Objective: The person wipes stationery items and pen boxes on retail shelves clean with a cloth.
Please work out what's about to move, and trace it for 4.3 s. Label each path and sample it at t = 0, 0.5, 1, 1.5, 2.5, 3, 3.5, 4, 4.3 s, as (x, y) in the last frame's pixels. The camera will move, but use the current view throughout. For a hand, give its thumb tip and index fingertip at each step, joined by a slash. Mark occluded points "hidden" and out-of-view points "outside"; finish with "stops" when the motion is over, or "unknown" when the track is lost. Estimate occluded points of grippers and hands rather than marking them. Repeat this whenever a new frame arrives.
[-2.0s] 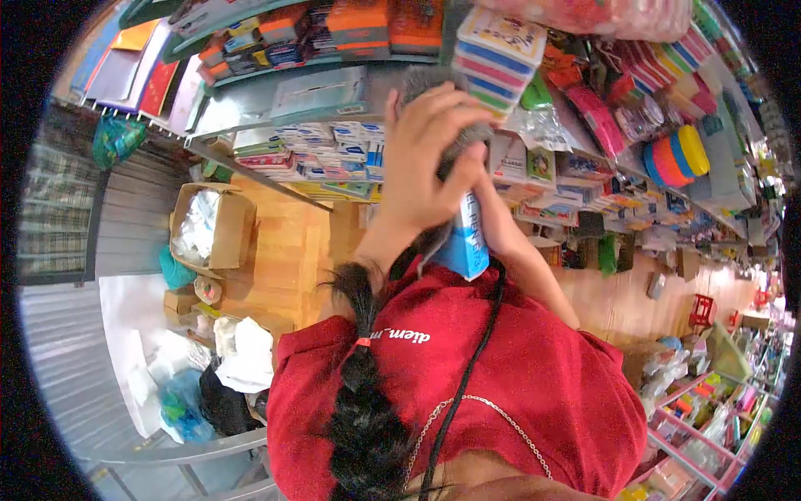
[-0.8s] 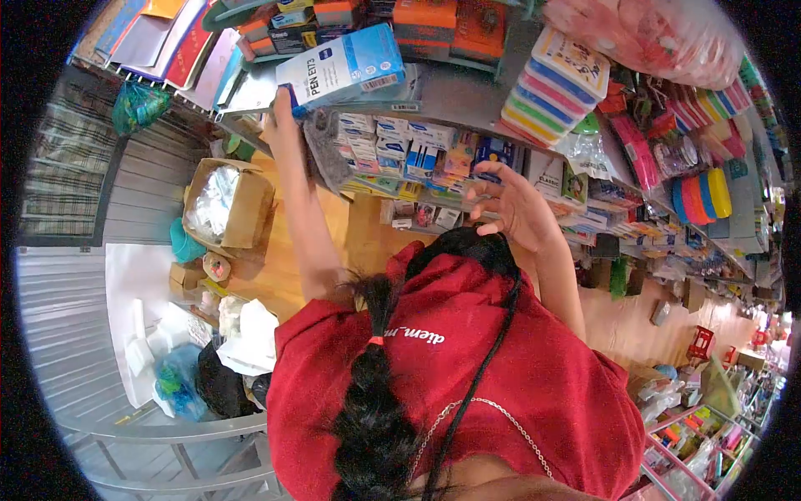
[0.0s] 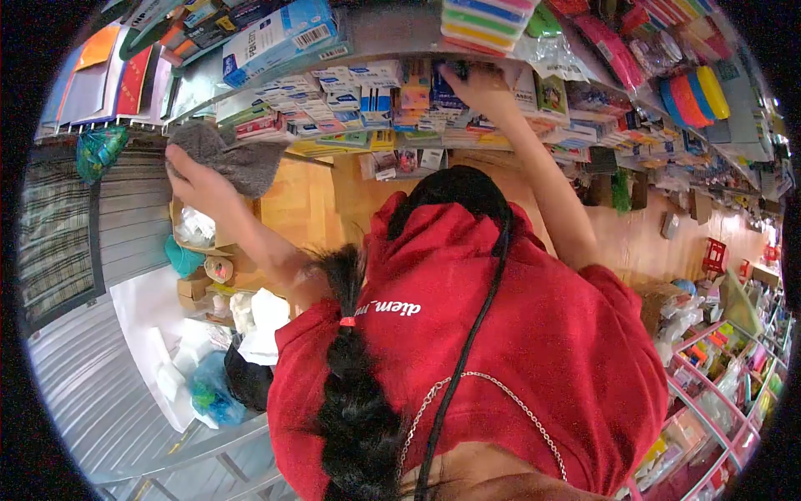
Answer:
grey cleaning cloth: (230, 158) (246, 171) (313, 123) (520, 69) (466, 84) (432, 82) (408, 50) (438, 2) (527, 45)
dark blue pen box: (451, 85) (467, 91) (564, 137) (517, 141) (489, 146) (483, 143) (476, 115) (479, 108) (522, 98)
left hand: (171, 148)/(175, 145) (191, 158)/(195, 153) (247, 124)/(280, 78) (546, 39)/outside (496, 40)/(499, 38) (449, 96)/(436, 46) (437, 33)/(427, 31) outside (504, 73)/(481, 19)
right hand: (441, 74)/(467, 59) (463, 98)/(474, 91) (611, 139)/(544, 114) (543, 118)/(498, 99) (507, 136)/(467, 128) (524, 123)/(449, 133) (475, 127)/(495, 82) (476, 115)/(504, 67) (524, 75)/(552, 45)

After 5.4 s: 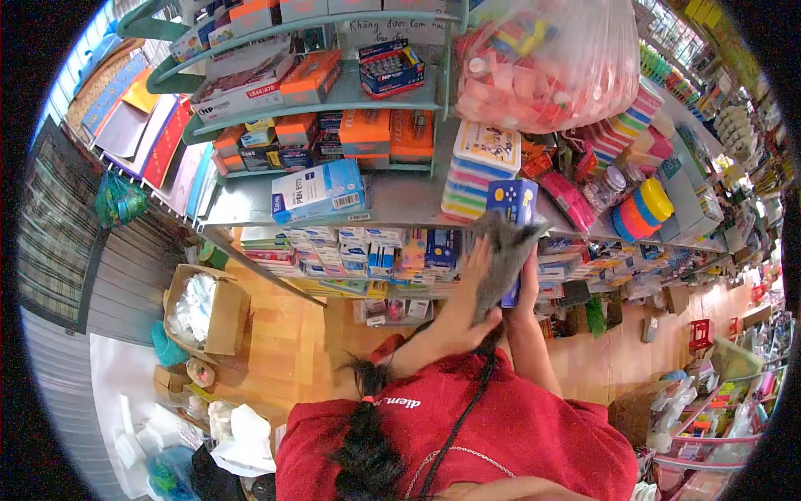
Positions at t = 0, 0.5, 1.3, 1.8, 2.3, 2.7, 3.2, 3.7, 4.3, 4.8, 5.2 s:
grey cleaning cloth: (503, 254) (515, 254) (494, 213) (483, 211) (447, 231) (410, 218) (453, 236) (442, 240) (368, 234) (270, 267) (276, 278)
dark blue pen box: (511, 238) (513, 225) (468, 288) (470, 289) (448, 286) (442, 277) (488, 229) (473, 237) (412, 289) (311, 181) (307, 177)
left hand: (503, 304)/(490, 245) (505, 296)/(500, 240) (469, 242)/(460, 174) (472, 240)/(464, 172) (428, 189)/(429, 194) (366, 198)/(394, 194) (444, 276)/(439, 251) (436, 271)/(426, 246) (348, 223)/(358, 215) (256, 260)/(239, 252) (251, 266)/(237, 259)
right hand: (538, 243)/(496, 229) (515, 267)/(495, 242) (488, 273)/(467, 242) (486, 266)/(486, 234) (457, 276)/(463, 251) (463, 273)/(447, 249) (513, 227)/(509, 203) (491, 229)/(489, 202) (417, 277)/(421, 241) (297, 160)/(302, 146) (288, 159)/(286, 146)

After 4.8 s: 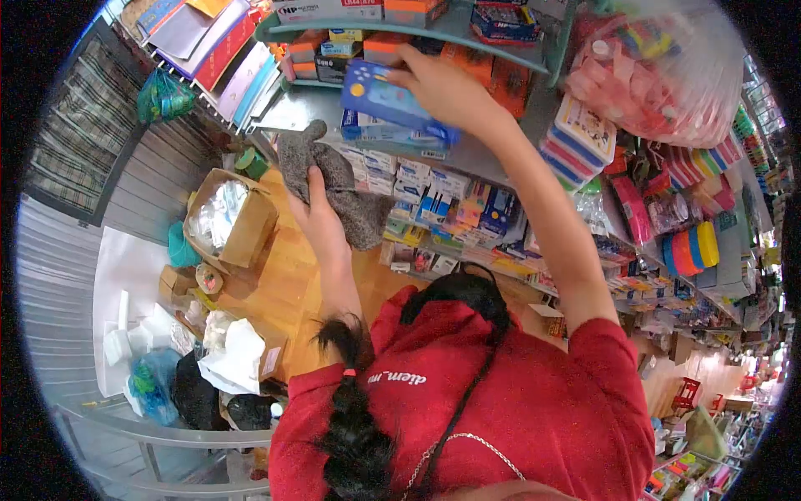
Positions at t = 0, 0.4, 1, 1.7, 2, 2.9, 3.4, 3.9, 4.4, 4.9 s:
grey cleaning cloth: (328, 182) (333, 194) (567, 287) (619, 336) (628, 335) (608, 287) (602, 259) (551, 254) (539, 240) (530, 235)
dark blue pen box: (499, 210) (499, 210) (499, 210) (519, 225) (523, 268) (598, 323) (584, 294) (522, 266) (517, 197) (505, 182)
left hand: (315, 169)/(295, 158) (310, 174)/(292, 164) (514, 280)/(513, 268) (509, 256)/(511, 229) (507, 272)/(500, 258) (595, 330)/(584, 304) (576, 295)/(568, 264) (501, 219)/(507, 218) (515, 166)/(520, 168) (507, 165)/(509, 157)
right hand: (393, 74)/(399, 63) (378, 74)/(378, 61) (574, 288)/(576, 276) (634, 336)/(631, 322) (644, 338)/(637, 320) (620, 284)/(626, 252) (602, 264)/(609, 235) (549, 265)/(546, 229) (523, 268)/(552, 228) (514, 258)/(547, 215)

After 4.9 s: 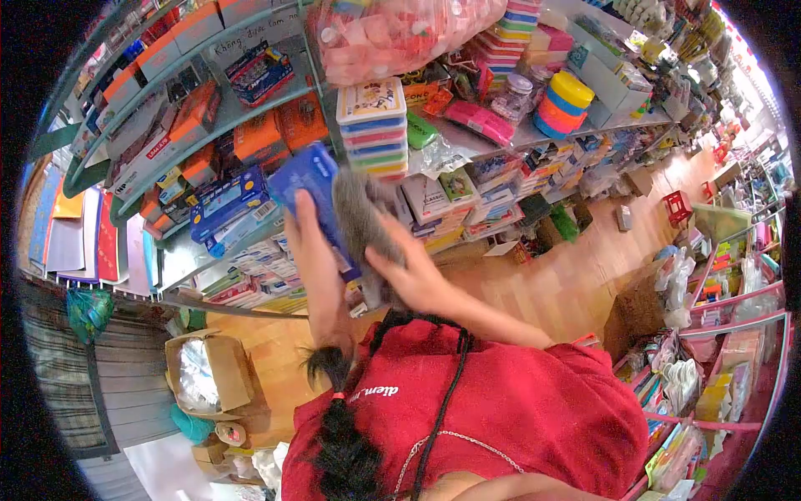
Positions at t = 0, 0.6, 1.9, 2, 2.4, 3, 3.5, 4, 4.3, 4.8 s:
grey cleaning cloth: (367, 228) (372, 203) (341, 216) (361, 174) (363, 208) (349, 186) (358, 201) (340, 213) (358, 249) (379, 227)
dark blue pen box: (318, 208) (324, 194) (325, 218) (373, 231) (364, 240) (375, 260) (367, 272) (342, 242) (319, 222) (349, 203)
left hand: (305, 196)/(314, 184) (318, 176)/(315, 165) (300, 221)/(327, 192) (357, 222)/(368, 203) (349, 241)/(363, 208) (335, 242)/(358, 215) (347, 241)/(367, 211) (315, 242)/(331, 212) (279, 231)/(322, 204) (339, 223)/(331, 203)
right hand: (369, 256)/(368, 203) (365, 236)/(367, 174) (367, 269)/(339, 219) (378, 220)/(364, 176) (368, 234)/(360, 187) (351, 211)/(345, 161) (365, 238)/(360, 188) (349, 239)/(341, 194) (353, 256)/(354, 208) (371, 245)/(387, 194)

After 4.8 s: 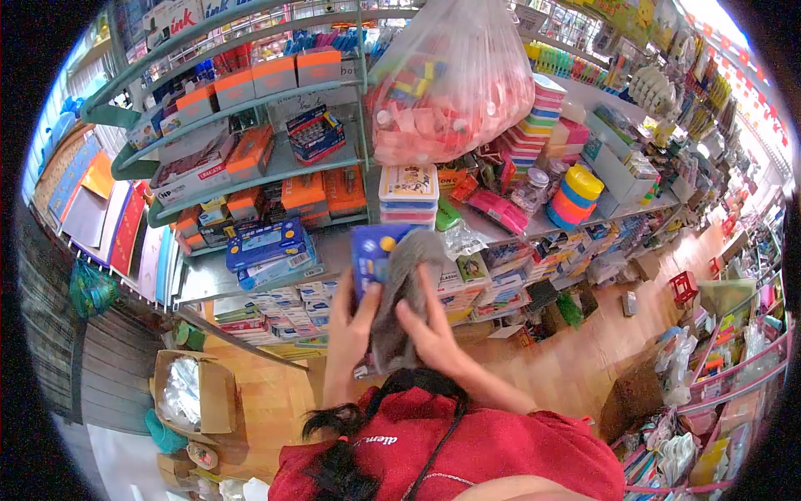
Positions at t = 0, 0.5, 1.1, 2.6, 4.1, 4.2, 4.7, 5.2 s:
grey cleaning cloth: (404, 294) (398, 297) (357, 360) (479, 328) (397, 262) (399, 276) (381, 288) (415, 279)
dark blue pen box: (377, 269) (359, 265) (262, 241) (263, 232) stops
dark blue pen box: hidden hidden (372, 299) (392, 281) (363, 283) (359, 286) (350, 306) (353, 291)
left hand: (374, 285)/(367, 267) (351, 288)/(350, 265) (271, 267)/(250, 252) (396, 303)/(395, 291) (357, 265)/(354, 275) (340, 259)/(343, 274) (317, 270)/(325, 276) (283, 266)/(302, 261)
right hand: (396, 307)/(414, 267) (389, 323)/(399, 281) (368, 372)/(356, 342) (491, 315)/(492, 302) (405, 291)/(403, 263) (403, 296)/(402, 267) (385, 320)/(383, 281) (411, 292)/(409, 265)

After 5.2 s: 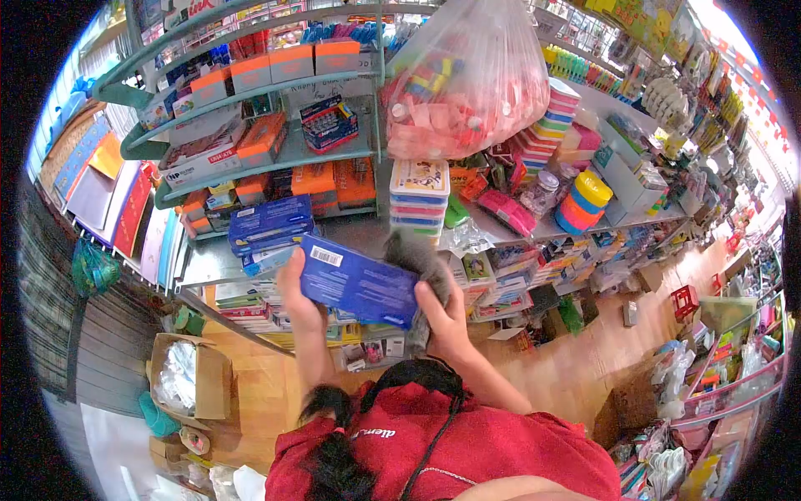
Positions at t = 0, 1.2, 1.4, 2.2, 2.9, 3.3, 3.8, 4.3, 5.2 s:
grey cleaning cloth: (422, 273) (418, 276) (446, 246) (420, 257) (422, 277) (444, 297) (454, 291) (435, 289) (459, 235)
dark blue pen box: (359, 282) (388, 337) (401, 319) (383, 277) (386, 264) (413, 241) (416, 282) (384, 268) (416, 288)
left hand: (290, 253)/(309, 249) (358, 322)/(399, 308) (389, 327)/(405, 287) (363, 284)/(367, 263) (376, 270)/(375, 244) (407, 234)/(393, 195) (429, 296)/(404, 246) (395, 275)/(379, 239) (382, 280)/(389, 259)
right hand: (417, 286)/(416, 259) (418, 282)/(419, 272) (442, 254)/(440, 243) (400, 305)/(401, 276) (422, 308)/(411, 274) (440, 314)/(425, 285) (439, 331)/(444, 302) (433, 310)/(421, 277) (426, 272)/(435, 234)

